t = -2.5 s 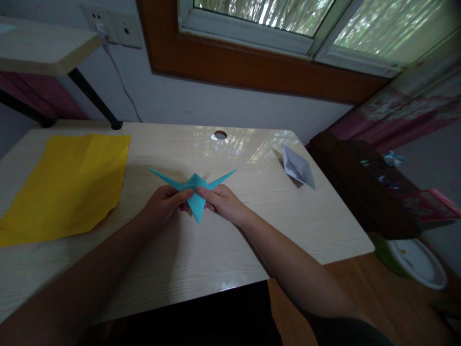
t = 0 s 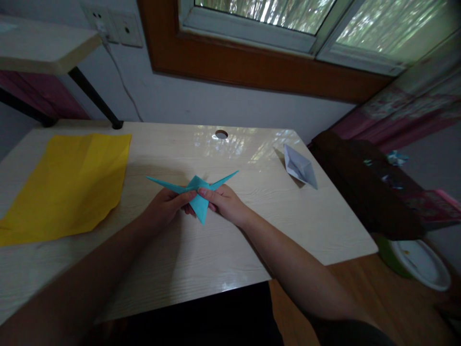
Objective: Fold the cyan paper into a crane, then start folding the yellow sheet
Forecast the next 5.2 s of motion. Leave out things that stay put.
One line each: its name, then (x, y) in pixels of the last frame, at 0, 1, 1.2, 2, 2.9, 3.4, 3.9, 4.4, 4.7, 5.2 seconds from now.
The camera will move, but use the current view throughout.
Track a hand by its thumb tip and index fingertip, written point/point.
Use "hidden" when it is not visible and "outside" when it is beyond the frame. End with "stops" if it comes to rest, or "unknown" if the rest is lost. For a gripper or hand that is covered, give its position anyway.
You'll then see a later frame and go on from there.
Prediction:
cyan paper crane: (198, 194) (201, 185) (204, 183) (193, 182) (193, 187) (193, 186) (194, 184) (198, 177) (199, 175) (193, 181)
left hand: (197, 193)/(195, 209) (187, 179)/(184, 190) (188, 185)/(173, 184) (186, 182)/(188, 185) (190, 186)/(189, 180) (185, 183)/(189, 171) (185, 183)/(183, 164) (187, 186)/(181, 180) (191, 186)/(179, 180) (194, 188)/(191, 180)
right hand: (200, 190)/(214, 208) (209, 181)/(212, 207) (212, 178)/(215, 204) (208, 179)/(207, 190) (199, 188)/(203, 181) (199, 188)/(206, 178) (200, 185)/(203, 178) (204, 180)/(207, 177) (206, 179)/(209, 177) (202, 185)/(204, 184)

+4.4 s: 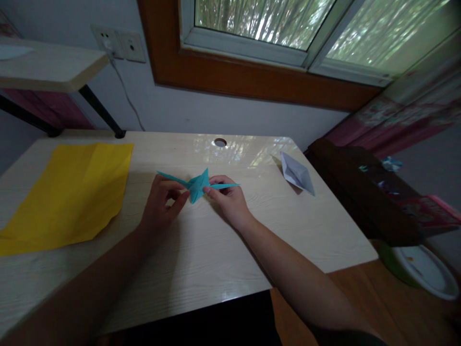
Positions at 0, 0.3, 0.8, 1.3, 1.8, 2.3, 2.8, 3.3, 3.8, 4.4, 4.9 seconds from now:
cyan paper crane: (198, 185) (200, 183) (193, 189) (192, 193) (193, 188) stops
left hand: (187, 194)/(182, 189) (192, 194)/(180, 189) (194, 196)/(192, 188) (197, 200)/(196, 195) (195, 195)/(193, 195) (195, 193)/(189, 185) (193, 193)/(190, 195) (197, 196)/(192, 206) stops
right hand: (204, 188)/(207, 185) (206, 187)/(209, 185) (202, 193)/(204, 191) (200, 197)/(201, 195) (201, 194)/(202, 192) (200, 193)/(204, 192) (198, 197)/(200, 195) (200, 195)/(203, 197) (199, 198)/(201, 194) (199, 198)/(202, 207) (199, 199)/(200, 207)

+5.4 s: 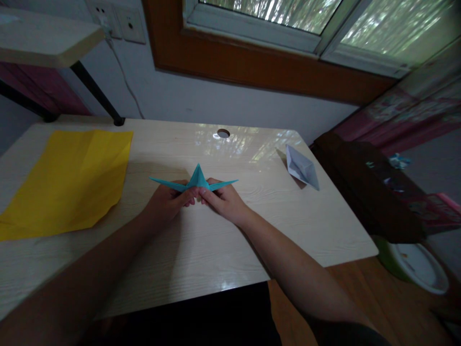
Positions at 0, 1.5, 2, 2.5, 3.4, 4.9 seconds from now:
left hand: (199, 189)/(195, 199) (198, 192)/(196, 202) (198, 190)/(194, 205) (199, 191)/(194, 205) (198, 193)/(196, 201) (190, 182)/(191, 190)
right hand: (200, 191)/(202, 201) (202, 192)/(205, 203) (202, 191)/(207, 203) (202, 191)/(208, 202) (203, 192)/(209, 203) (206, 183)/(208, 177)

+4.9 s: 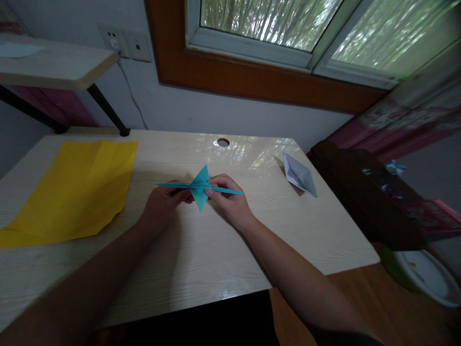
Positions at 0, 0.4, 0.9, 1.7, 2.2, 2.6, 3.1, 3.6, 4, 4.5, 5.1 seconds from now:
left hand: (192, 190)/(192, 197) (194, 189)/(194, 180) (178, 178)/(177, 174) (174, 177)/(180, 174) (174, 175)/(179, 171) (178, 178)/(177, 171) (180, 181)/(180, 181) (175, 178)/(173, 181) (178, 179)/(183, 181) (175, 177)/(177, 178) (179, 179)/(183, 174)
right hand: (206, 191)/(208, 185) (208, 189)/(209, 188) (205, 191)/(207, 191) (207, 191)/(211, 191) (209, 190)/(211, 190) (209, 192)/(211, 191) (208, 193)/(211, 193) (205, 197)/(208, 196) (204, 198)/(208, 197) (205, 196)/(209, 196) (208, 191)/(212, 192)

